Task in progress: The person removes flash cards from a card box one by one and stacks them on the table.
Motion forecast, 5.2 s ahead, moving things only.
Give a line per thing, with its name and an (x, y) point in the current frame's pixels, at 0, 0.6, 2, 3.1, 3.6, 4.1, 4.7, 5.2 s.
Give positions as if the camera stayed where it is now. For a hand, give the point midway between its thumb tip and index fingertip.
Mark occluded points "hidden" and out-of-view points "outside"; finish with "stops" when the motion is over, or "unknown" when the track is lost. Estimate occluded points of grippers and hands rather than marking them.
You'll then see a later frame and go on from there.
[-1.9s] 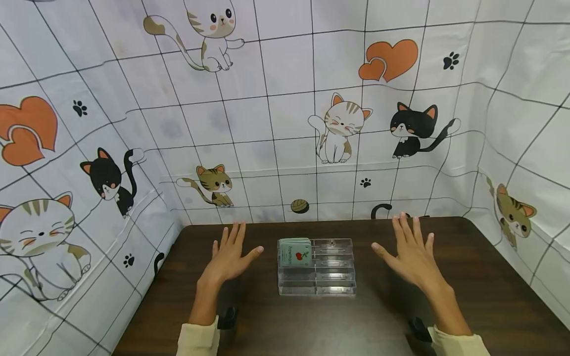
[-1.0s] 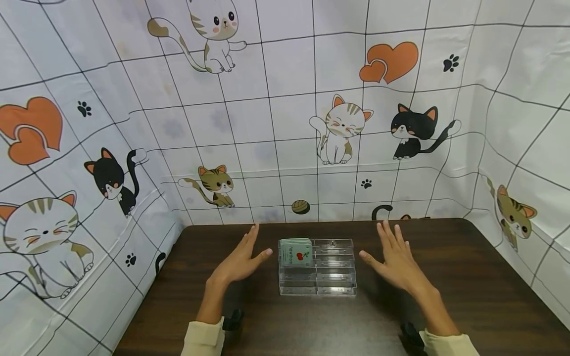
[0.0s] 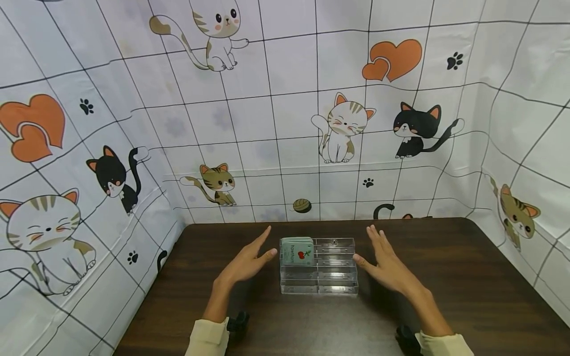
left hand: (275, 238) (279, 240) (285, 244) stops
right hand: (364, 240) (354, 242) (331, 247) (320, 251) (318, 249) (314, 247) stops

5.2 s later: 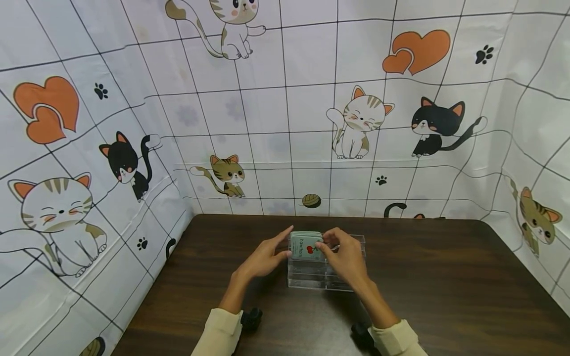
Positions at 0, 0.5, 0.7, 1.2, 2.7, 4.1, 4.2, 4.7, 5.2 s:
mint green hawthorn flash card: (307, 248) (308, 248) (309, 246) (314, 241) (324, 238) (335, 240) (337, 241) (346, 244) (354, 248)
right hand: (322, 242) (323, 242) (325, 241) (330, 237) (341, 232) (352, 232) (353, 233) (362, 236) (370, 240)

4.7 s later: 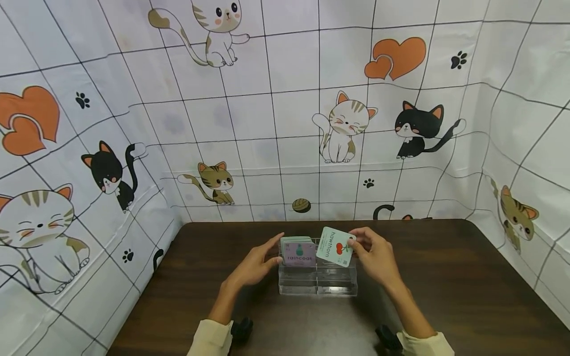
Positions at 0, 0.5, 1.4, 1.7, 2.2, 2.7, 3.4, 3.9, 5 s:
mint green hawthorn flash card: (336, 246) (344, 250) (358, 253) (364, 253) (373, 253) (382, 257) (387, 265) (386, 269) (385, 273)
right hand: (351, 238) (359, 242) (372, 244) (377, 243) (386, 244) (394, 249) (399, 256) (398, 259) (396, 262)

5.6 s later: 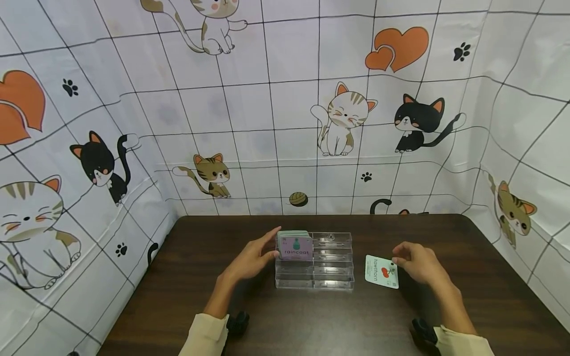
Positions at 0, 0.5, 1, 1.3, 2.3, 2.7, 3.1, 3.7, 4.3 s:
right hand: (396, 257) (390, 253) (384, 249) (380, 245) (358, 240) (349, 242) (339, 244) (326, 244) (315, 243)

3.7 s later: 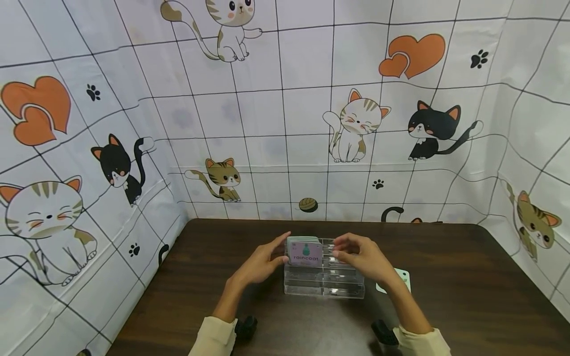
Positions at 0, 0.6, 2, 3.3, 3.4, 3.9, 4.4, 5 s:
pink raincoat flash card: (306, 255) (306, 255) (307, 255) (307, 252) (307, 251) (309, 249) (312, 244) (318, 243)
right hand: (336, 250) (325, 249) (320, 247) (322, 245) (323, 245) (324, 243) (328, 237) (333, 236)

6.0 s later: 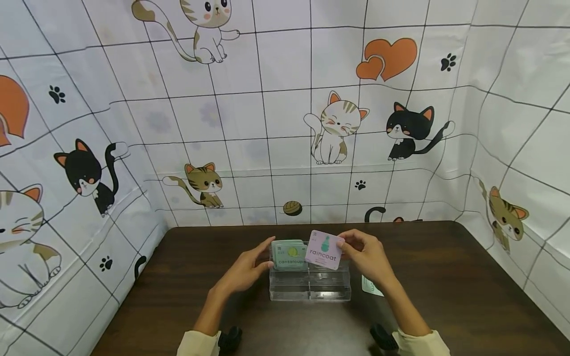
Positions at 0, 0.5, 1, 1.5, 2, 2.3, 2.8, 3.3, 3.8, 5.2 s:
pink raincoat flash card: (324, 250) (331, 253) (333, 255) (340, 259) (348, 259) (355, 258) (356, 259) (358, 260) (363, 259) (373, 263)
right hand: (339, 241) (345, 244) (347, 245) (353, 250) (360, 250) (367, 248) (368, 250) (370, 251) (375, 249) (385, 254)

